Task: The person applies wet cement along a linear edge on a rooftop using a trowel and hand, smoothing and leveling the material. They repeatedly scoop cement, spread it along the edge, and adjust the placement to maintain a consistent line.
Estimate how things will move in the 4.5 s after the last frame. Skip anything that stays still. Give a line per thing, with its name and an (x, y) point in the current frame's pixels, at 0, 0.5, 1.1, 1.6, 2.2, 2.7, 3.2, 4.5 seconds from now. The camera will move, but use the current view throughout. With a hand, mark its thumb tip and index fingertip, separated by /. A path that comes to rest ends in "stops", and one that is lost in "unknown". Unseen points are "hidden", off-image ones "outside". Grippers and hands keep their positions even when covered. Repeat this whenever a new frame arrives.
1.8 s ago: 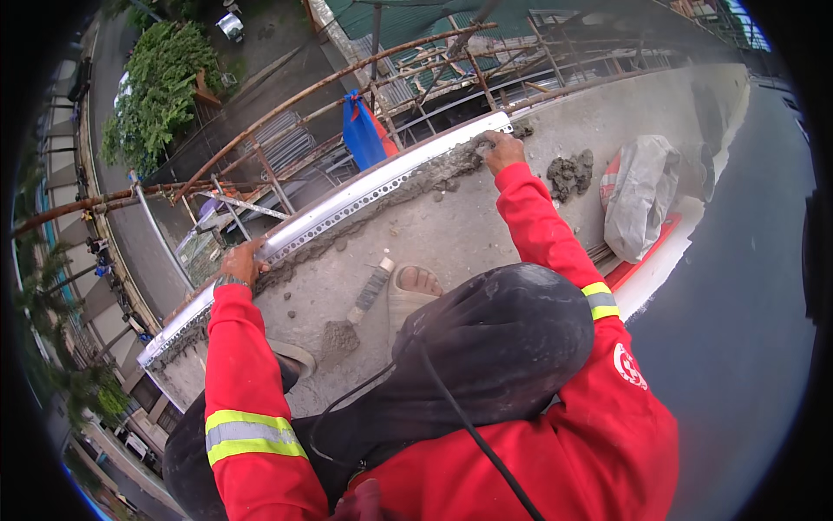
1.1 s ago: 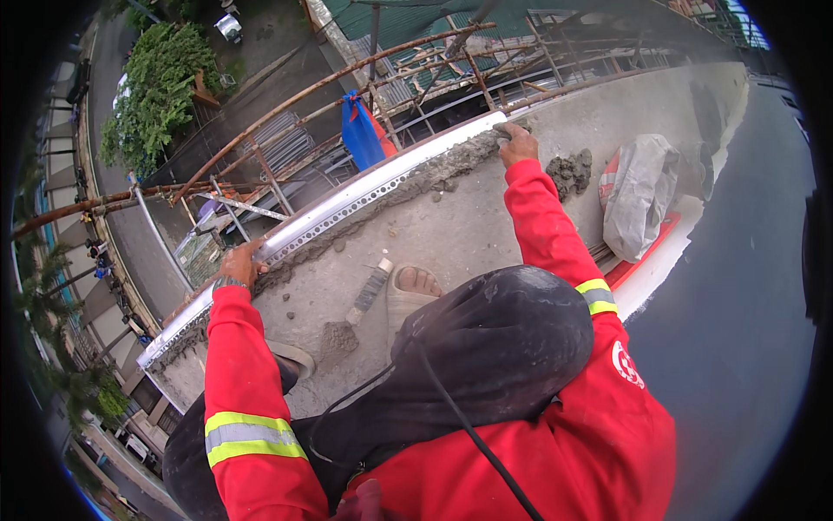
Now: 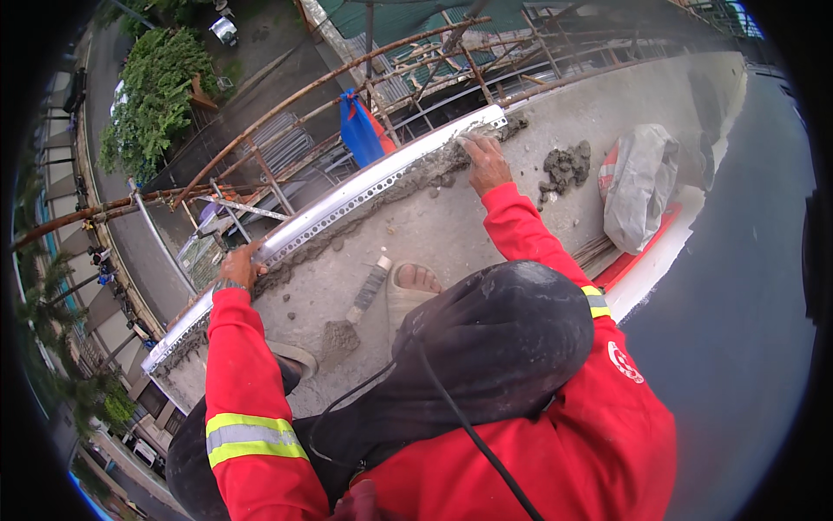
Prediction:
right hand: (475, 158)/(460, 140) (477, 150)/(465, 132) (476, 169)/(468, 149) (467, 163)/(466, 140) (466, 163)/(461, 144) (465, 169)/(463, 141) (485, 165)/(488, 133) (449, 186)/(449, 151)

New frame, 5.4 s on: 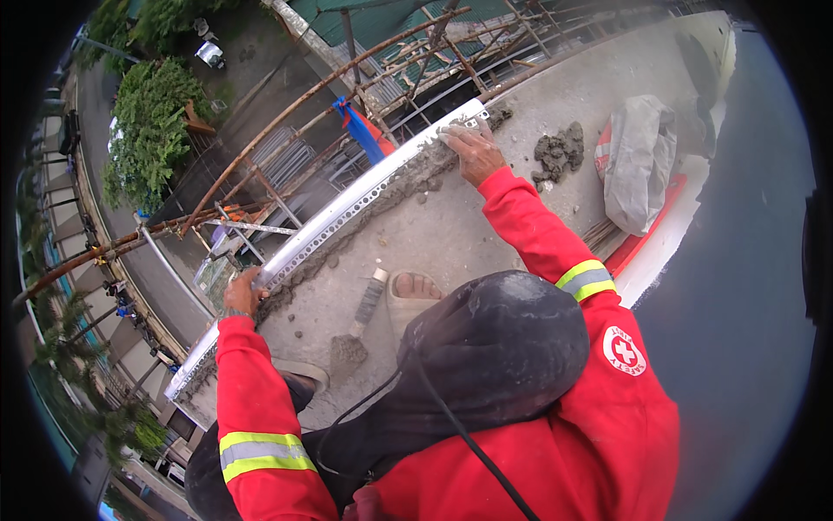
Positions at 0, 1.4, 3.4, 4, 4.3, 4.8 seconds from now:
right hand: (461, 153)/(439, 135) (471, 154)/(473, 123) (467, 165)/(458, 137) (454, 153)/(453, 125) (466, 151)/(467, 122) (461, 151)/(463, 119)

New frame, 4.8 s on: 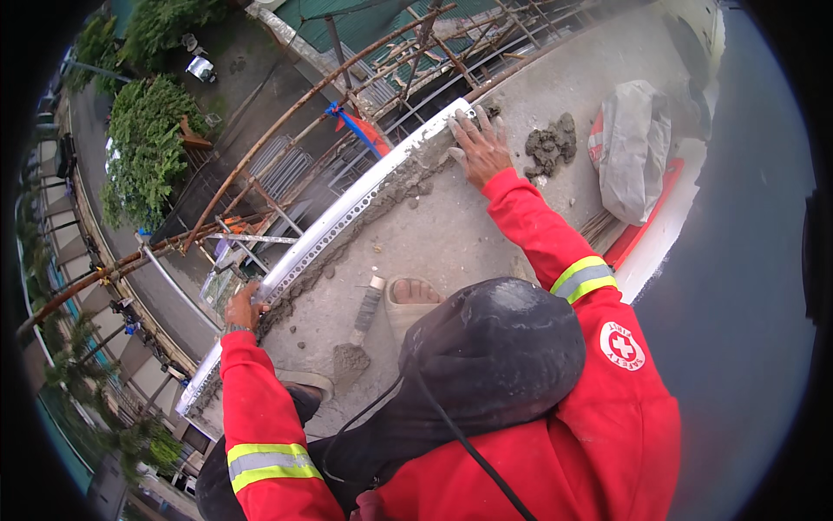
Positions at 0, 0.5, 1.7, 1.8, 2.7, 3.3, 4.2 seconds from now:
right hand: (450, 152)/(451, 119) (455, 148)/(458, 118) (514, 84)/(505, 80) (515, 84)/(506, 79) (503, 90)/(495, 87) (517, 109)/(512, 97) (453, 237)/(440, 227)

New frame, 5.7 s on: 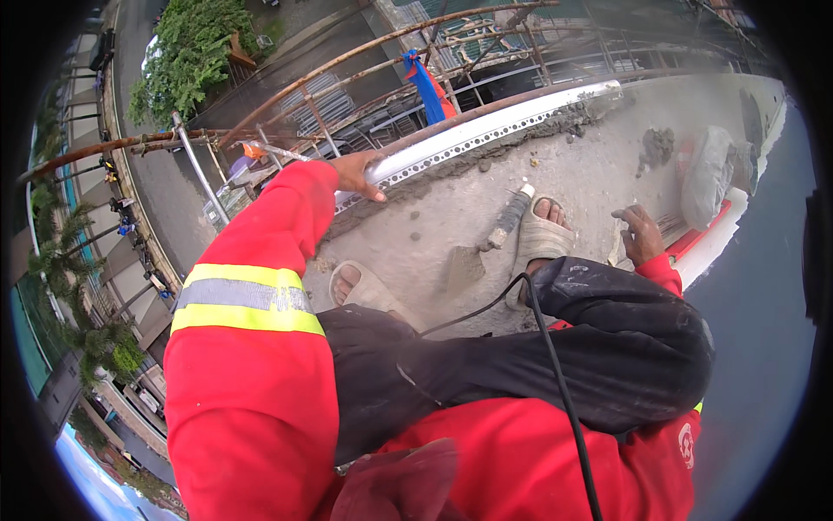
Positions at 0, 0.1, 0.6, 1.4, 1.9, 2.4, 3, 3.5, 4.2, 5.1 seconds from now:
left hand: (381, 202)/(381, 158) (378, 206)/(378, 161) (370, 214)/(359, 168) (285, 411)/(276, 406) (391, 433)/(385, 435) (266, 288)/(259, 285) (328, 210)/(321, 177) (346, 198)/(339, 173) (457, 126)/(436, 78) (461, 160)/(442, 116)
right hand: (626, 231)/(617, 214) (630, 242)/(617, 228) (544, 156)/(534, 143) (414, 117)/(429, 103) (412, 135)/(410, 117) (380, 158)/(369, 151) (404, 123)/(429, 116) (733, 198)/(734, 200) (703, 204)/(699, 202) (744, 174)/(744, 174)

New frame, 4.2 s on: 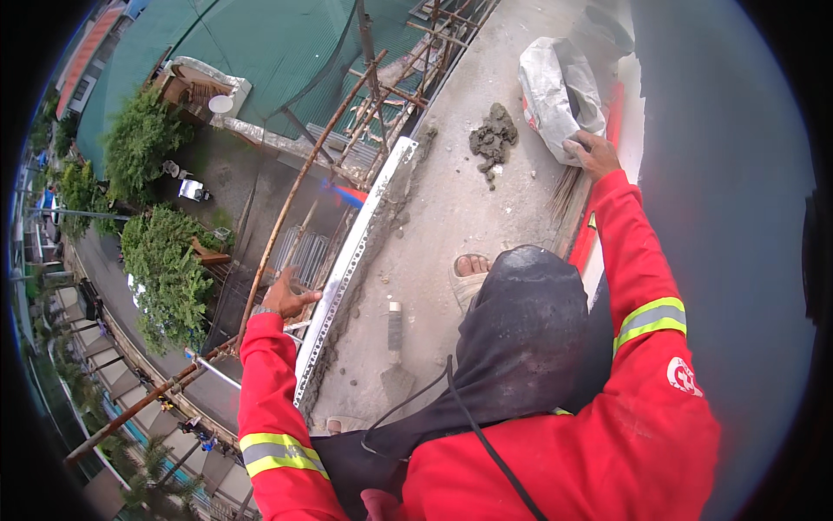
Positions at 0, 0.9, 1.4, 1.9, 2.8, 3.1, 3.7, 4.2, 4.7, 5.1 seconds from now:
white plastic cup: hidden (603, 36) (609, 38) (630, 22) (521, 135) (424, 227) (336, 358) (339, 371) (345, 358) (348, 352)
left hand: (319, 301)/(292, 270) (352, 307)/(322, 283) (351, 306)/(321, 283) (357, 297)/(323, 270) (328, 325)/(324, 316) (324, 357)/(314, 335) (320, 369)/(307, 349) stops
right hand: (567, 145)/(566, 145) (608, 40)/(610, 39) (616, 46)/(617, 45) (640, 25)/(646, 27) (564, 141)/(568, 129) (484, 225)/(482, 210) (376, 349)/(367, 343) (371, 363)/(365, 359) (375, 353)/(370, 347) (377, 349)/(373, 343)

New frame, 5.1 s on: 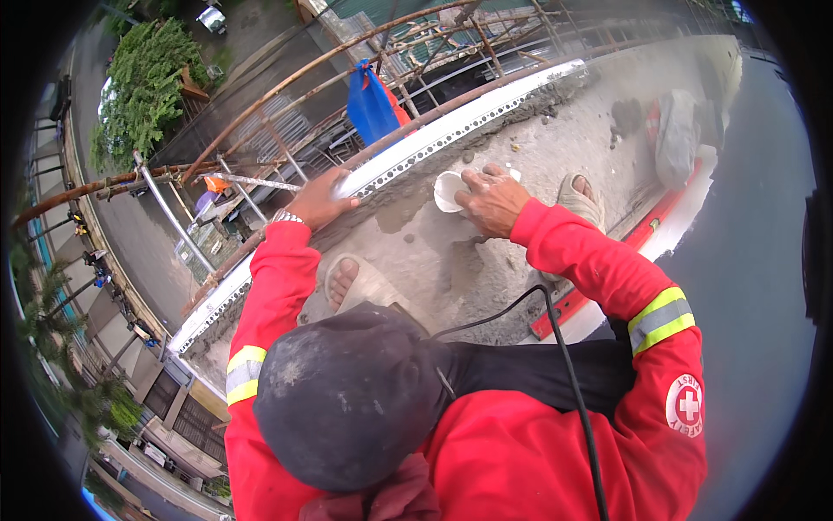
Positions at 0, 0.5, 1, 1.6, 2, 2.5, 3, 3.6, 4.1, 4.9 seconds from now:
pointed steel trowel with wrapped handle: (469, 254) (469, 254) (469, 254) (469, 254) (475, 252) (450, 242) (457, 240) (486, 216) (484, 186) (492, 189)
white plastic cup: (454, 191) (554, 140) (606, 153) stops
right hand: (472, 210)/(468, 202) (563, 167)/(568, 159) (605, 169)/(613, 169) (525, 207)/(515, 191) (482, 249)/(494, 236) (458, 240)/(471, 252) (463, 239)/(478, 253) (510, 211)/(508, 197) (511, 179)/(507, 167) (514, 186)/(511, 174)

